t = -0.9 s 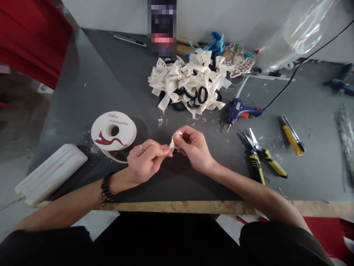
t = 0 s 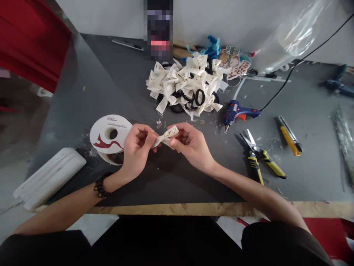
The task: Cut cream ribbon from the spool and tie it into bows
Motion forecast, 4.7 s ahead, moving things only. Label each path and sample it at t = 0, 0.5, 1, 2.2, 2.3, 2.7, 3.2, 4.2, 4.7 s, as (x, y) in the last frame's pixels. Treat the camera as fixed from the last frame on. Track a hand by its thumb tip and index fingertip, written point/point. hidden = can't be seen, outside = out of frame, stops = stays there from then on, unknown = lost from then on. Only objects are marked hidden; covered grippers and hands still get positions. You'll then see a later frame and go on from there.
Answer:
cream ribbon bow: (163, 137) (165, 140) (168, 141) (172, 149) (172, 151) (173, 154) (174, 150) (167, 144) (165, 142)
left hand: (157, 135)/(153, 136) (168, 144)/(156, 134) (168, 145)/(158, 135) (168, 159)/(174, 166) (167, 162)/(172, 169) (176, 167)/(173, 177) (174, 163)/(180, 169) (168, 144)/(164, 142) (167, 143)/(161, 145)
right hand: (167, 142)/(169, 132) (167, 143)/(164, 139) (168, 139)/(168, 142) (171, 142)/(171, 144) (170, 144)/(172, 146) (169, 142)/(174, 148) (172, 136)/(174, 141) (163, 151)/(163, 144) (167, 148)/(167, 145)

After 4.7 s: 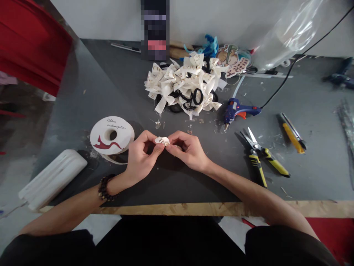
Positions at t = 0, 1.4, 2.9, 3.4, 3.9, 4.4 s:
cream ribbon bow: (164, 142) (165, 135) (156, 139) (161, 144) (162, 142) (166, 146)
left hand: (165, 143)/(160, 146) (157, 136)/(154, 139) (162, 139)/(158, 135) (169, 146)/(160, 141) (167, 145)/(160, 134) (171, 151)/(164, 146)
right hand: (166, 148)/(166, 145) (166, 142)/(167, 136) (168, 152)/(166, 134) (168, 143)/(167, 140) (167, 145)/(166, 144) (170, 145)/(167, 146)

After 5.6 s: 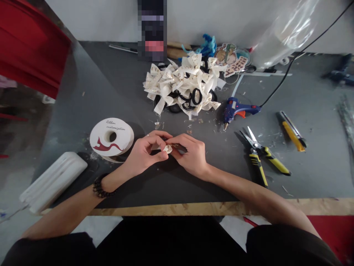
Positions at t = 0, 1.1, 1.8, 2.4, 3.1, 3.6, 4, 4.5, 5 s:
cream ribbon bow: (168, 149) (165, 148) (167, 142) (165, 140) (166, 145) (165, 140) (165, 140) (161, 140) (162, 140)
left hand: (170, 154)/(163, 153) (169, 151)/(166, 150) (165, 147)/(172, 138) (166, 144)/(164, 137) (163, 146)/(161, 139) (163, 148)/(165, 145) (161, 153)/(167, 156) (162, 155)/(162, 163) (162, 155)/(163, 162)
right hand: (169, 145)/(165, 145) (171, 145)/(166, 144) (167, 145)/(168, 145) (167, 143)/(168, 145) (170, 143)/(166, 144) (171, 145)/(169, 147) (165, 153)/(168, 150) (166, 151)/(165, 150) (166, 149)/(167, 150)

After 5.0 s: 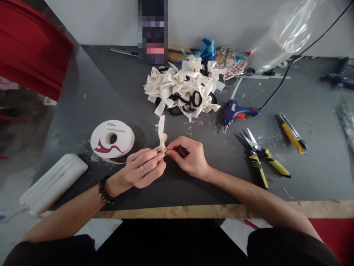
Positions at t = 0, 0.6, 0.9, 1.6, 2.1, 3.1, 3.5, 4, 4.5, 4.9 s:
cream ribbon bow: (162, 142) (168, 142) (169, 152) (163, 151) (164, 144) (164, 150) (167, 151) (165, 147) (163, 147) (167, 147)
left hand: (162, 157)/(163, 164) (163, 149)/(166, 149) (164, 151)/(165, 152) (157, 144)/(158, 152) (151, 137)/(158, 141) (169, 152)/(168, 156) (171, 152)/(167, 159) (168, 149)/(168, 151) (167, 148)/(167, 151) (165, 149)/(166, 144)
right hand: (167, 151)/(168, 152) (165, 152)/(169, 153) (171, 152)/(173, 141) (163, 154)/(165, 154) (170, 146)/(172, 145) (172, 144)/(172, 146) (174, 140)/(173, 143) (171, 148)/(168, 135) (171, 146)/(167, 139) (172, 146)/(169, 142)

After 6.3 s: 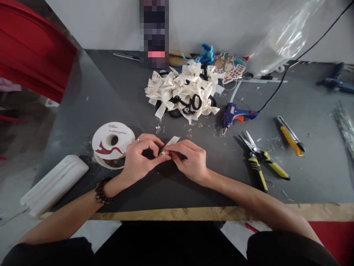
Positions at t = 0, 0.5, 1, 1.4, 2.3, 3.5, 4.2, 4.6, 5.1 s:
left hand: (168, 154)/(157, 157) (164, 146)/(164, 146) (165, 150)/(161, 151) (167, 152)/(165, 153) (164, 150)/(163, 142) (164, 145)/(162, 139) (160, 147)/(166, 145) (163, 150)/(165, 149) (164, 149)/(163, 141)
right hand: (172, 149)/(163, 151) (170, 147)/(166, 146) (172, 149)/(170, 145) (168, 151)/(169, 143) (171, 151)/(172, 147) (163, 152)/(166, 150) (170, 147)/(169, 149) (169, 148)/(169, 149) (168, 146)/(172, 151)

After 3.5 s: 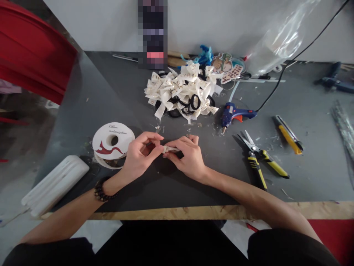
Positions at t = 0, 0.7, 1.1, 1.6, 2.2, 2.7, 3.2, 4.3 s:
left hand: (163, 145)/(162, 139) (160, 146)/(165, 145) (163, 150)/(165, 148) (164, 148)/(163, 141) (163, 148)/(160, 131) (168, 152)/(163, 134) (164, 148)/(161, 131) (163, 145)/(156, 125)
right hand: (163, 152)/(166, 149) (170, 147)/(169, 149) (169, 148)/(168, 149) (167, 146)/(172, 151) (167, 148)/(171, 151) (169, 147)/(170, 150) (168, 146)/(169, 151) (164, 150)/(169, 146)

